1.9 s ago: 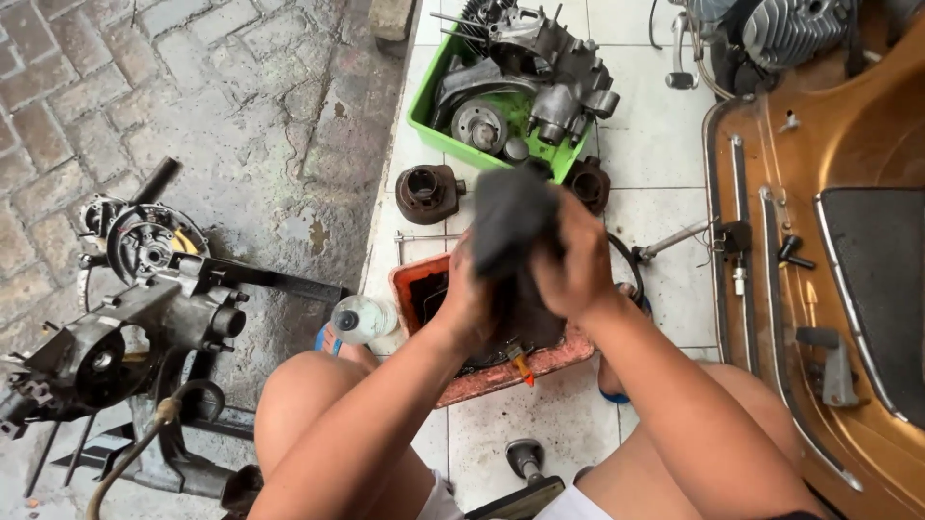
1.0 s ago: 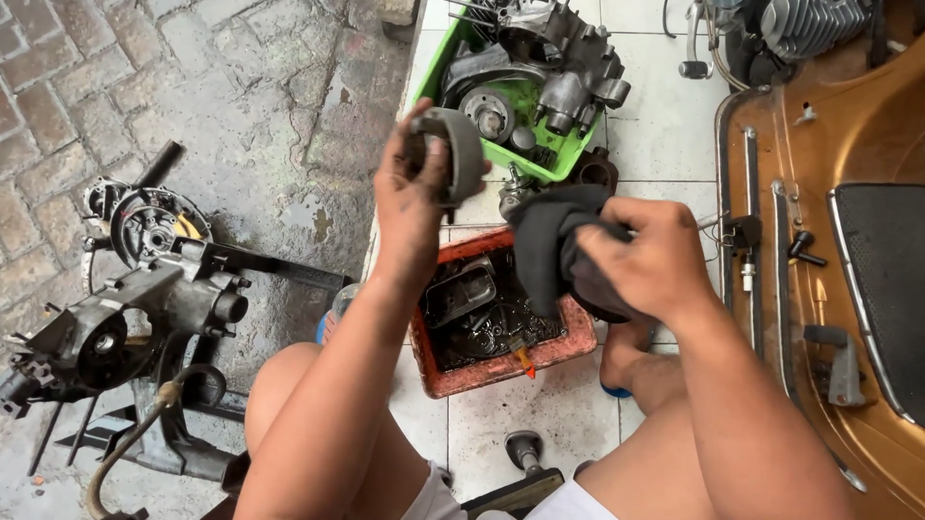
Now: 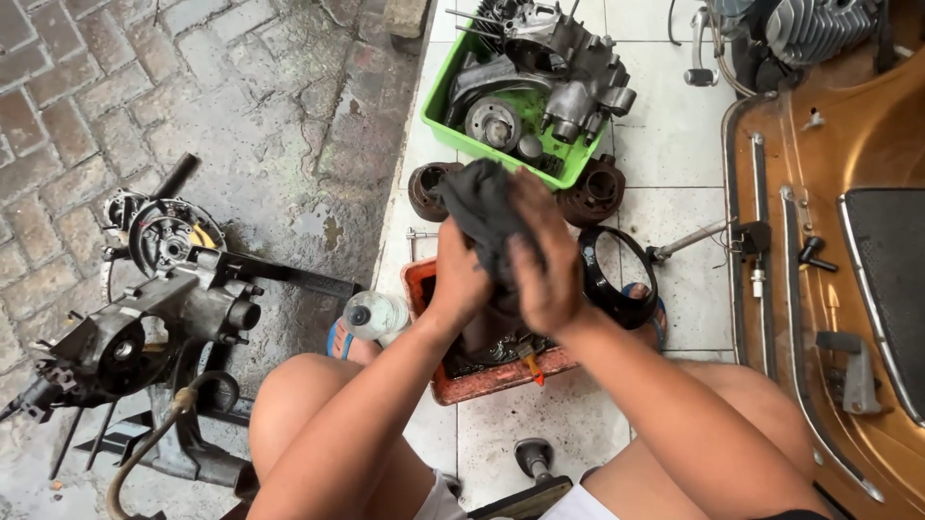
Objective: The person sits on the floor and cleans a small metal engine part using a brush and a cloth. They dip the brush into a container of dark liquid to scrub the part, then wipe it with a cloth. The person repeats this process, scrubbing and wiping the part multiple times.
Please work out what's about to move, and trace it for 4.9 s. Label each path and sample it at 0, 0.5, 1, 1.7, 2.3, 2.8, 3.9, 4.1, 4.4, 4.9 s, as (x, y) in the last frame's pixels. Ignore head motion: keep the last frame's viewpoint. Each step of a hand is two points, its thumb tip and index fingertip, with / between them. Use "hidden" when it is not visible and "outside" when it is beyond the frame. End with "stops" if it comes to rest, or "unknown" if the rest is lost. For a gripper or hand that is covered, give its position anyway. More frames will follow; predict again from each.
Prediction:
dark grey cloth rag: (488, 228) (460, 218) (583, 215) (657, 195) (680, 179) (549, 232) (587, 194) (672, 154) (564, 205) (522, 227)
small rounded metal engine part: hidden hidden (447, 181) (521, 204) (533, 215) hidden (506, 214) (513, 225) (515, 242) hidden
left hand: (505, 216)/(499, 196) (477, 199)/(471, 163) (451, 165)/(444, 140) (511, 219)/(512, 175) (517, 241)/(525, 205) (515, 250)/(526, 221) (536, 223)/(511, 180) (516, 234)/(519, 197) (497, 250)/(515, 209) (521, 258)/(501, 181)
right hand: (506, 229)/(495, 193) (481, 263)/(472, 203) (662, 162)/(631, 150) (750, 206)/(755, 148) (686, 263)/(645, 247) (550, 246)/(552, 224) (663, 147)/(649, 148) (769, 122)/(764, 106) (560, 248)/(557, 194) (505, 283)/(520, 235)

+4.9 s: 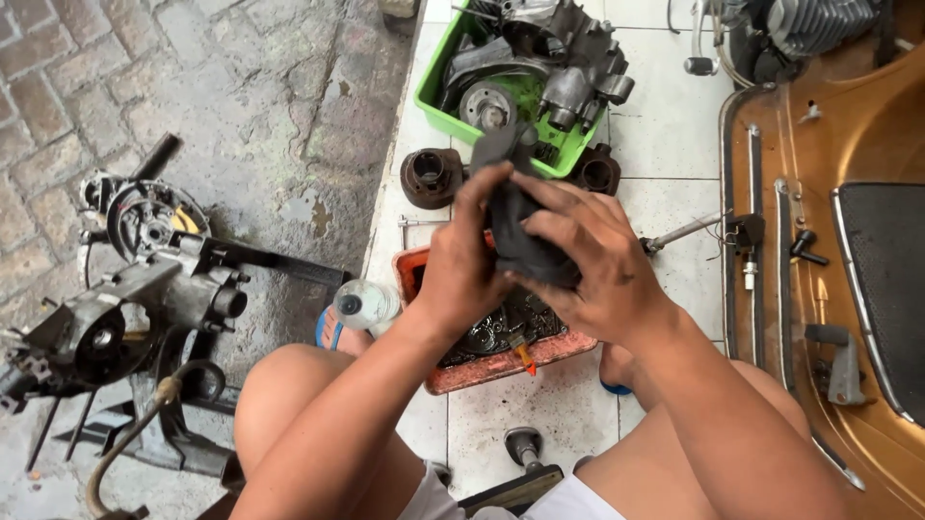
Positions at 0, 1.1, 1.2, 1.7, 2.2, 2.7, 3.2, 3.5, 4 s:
dark grey cloth rag: (520, 217) (563, 258) (590, 322) (534, 292) (558, 313) (529, 313) (572, 305) (566, 305) (576, 274)
small rounded metal engine part: hidden (525, 224) (523, 226) (518, 231) (513, 236) (498, 253) (526, 261) (525, 264) (501, 264)
left hand: (518, 248)/(499, 168) (495, 241)/(513, 153) (499, 248)/(531, 164) (483, 251)/(520, 169) (488, 254)/(502, 206) (476, 250)/(517, 229) (501, 250)/(520, 223) (498, 263)/(510, 243) (478, 258)/(509, 245)
right hand: (502, 274)/(518, 224) (535, 246)/(555, 217) (535, 238)/(557, 236) (538, 250)/(539, 249) (539, 227)/(556, 246) (514, 254)/(536, 273) (540, 242)/(555, 268) (541, 236)/(556, 277) (580, 201)/(576, 206)

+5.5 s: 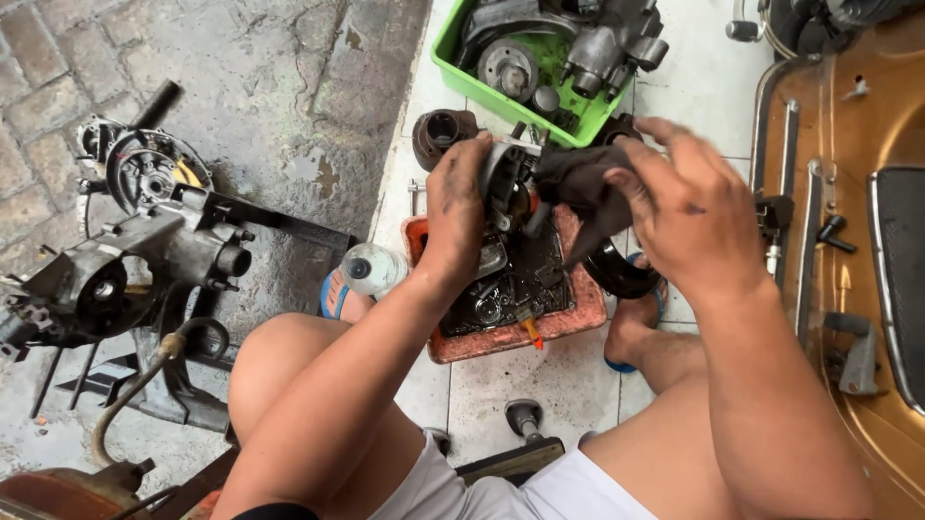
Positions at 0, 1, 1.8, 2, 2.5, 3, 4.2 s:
dark grey cloth rag: (590, 188) (560, 189) (557, 211) (546, 210) (543, 224) (536, 229) (554, 233)
small rounded metal engine part: (509, 181) (520, 186) (516, 184) (516, 177) (521, 179) (525, 185) (533, 187)
left hand: (486, 137)/(503, 156) (508, 148)/(523, 162) (516, 160)/(532, 160) (507, 161)/(528, 166) (520, 156)/(536, 154) (516, 159)/(532, 160) (521, 167)/(542, 168)
right hand: (608, 185)/(626, 152) (548, 251)/(539, 188) (555, 250)/(532, 240) (560, 237)/(538, 233) (557, 231)/(543, 220) (551, 260)/(532, 231) (539, 243)/(543, 215)

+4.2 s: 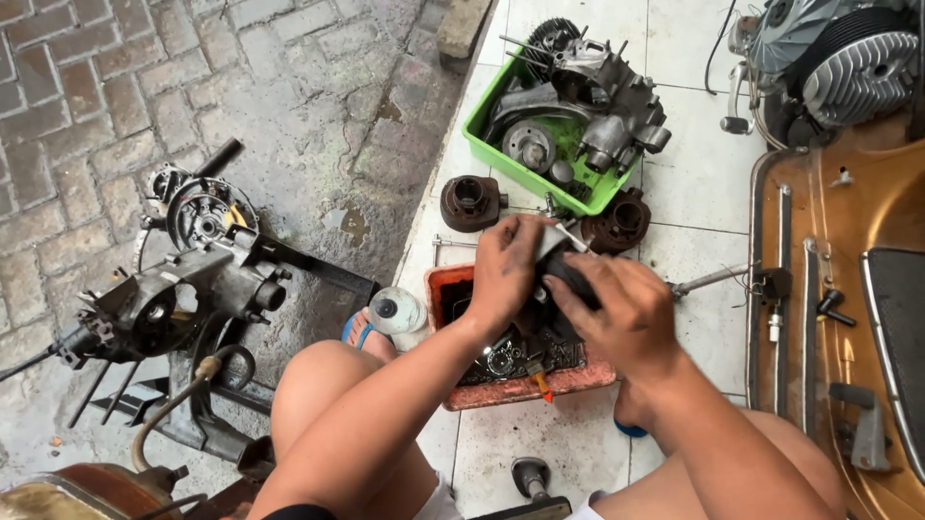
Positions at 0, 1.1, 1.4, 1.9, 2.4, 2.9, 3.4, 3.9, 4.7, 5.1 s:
dark grey cloth rag: (569, 283) (561, 309) (662, 270) (581, 259) (584, 252) (573, 245) (566, 248) (603, 259) (564, 258) (580, 267)
small rounded metal engine part: (552, 243) (547, 236) (529, 206) (532, 212) (534, 217) (537, 221) (553, 241) (569, 261) hidden hidden
left hand: (543, 224)/(561, 228) (549, 214)/(556, 208) (555, 212)/(533, 188) (581, 280)/(552, 223) (531, 226)/(503, 195) (554, 243)/(554, 206) (554, 265)/(553, 204) (575, 278)/(582, 232) (573, 254)/(562, 208) (594, 289)/(584, 227)
right hand: (556, 291)/(560, 267) (568, 291)/(552, 266) (731, 259)/(715, 203) (555, 288)/(576, 202) (557, 237)/(566, 229) (572, 256)/(574, 202) (574, 262)/(567, 205) (609, 257)/(601, 235) (560, 273)/(582, 230) (585, 248)/(602, 221)

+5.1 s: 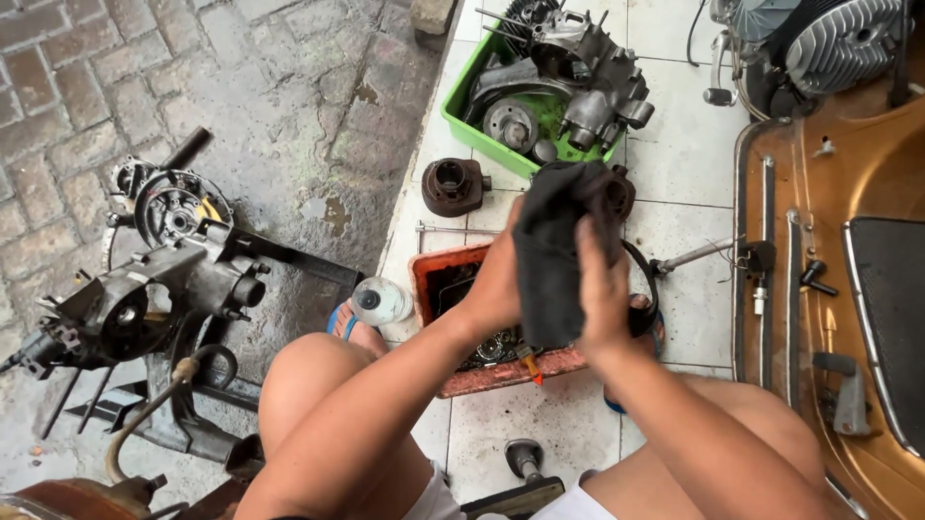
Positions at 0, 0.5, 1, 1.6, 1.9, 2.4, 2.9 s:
dark grey cloth rag: (558, 248) (575, 246) (569, 233) (501, 232) (622, 252) (567, 237) (562, 243)
small rounded metal engine part: hidden hidden hidden (501, 164) (485, 167) (506, 190) (526, 211)
left hand: (573, 271)/(560, 206) (567, 278)/(568, 226) (544, 280)/(559, 207) (519, 190)/(512, 137) (489, 176)/(468, 133) (542, 239)/(560, 191) (535, 224)/(534, 176)
right hand: (562, 229)/(579, 199) (580, 213)/(575, 201) (551, 239)/(568, 196) (537, 281)/(518, 263) (688, 219)/(662, 208) (561, 258)/(577, 182) (549, 235)/(557, 203)

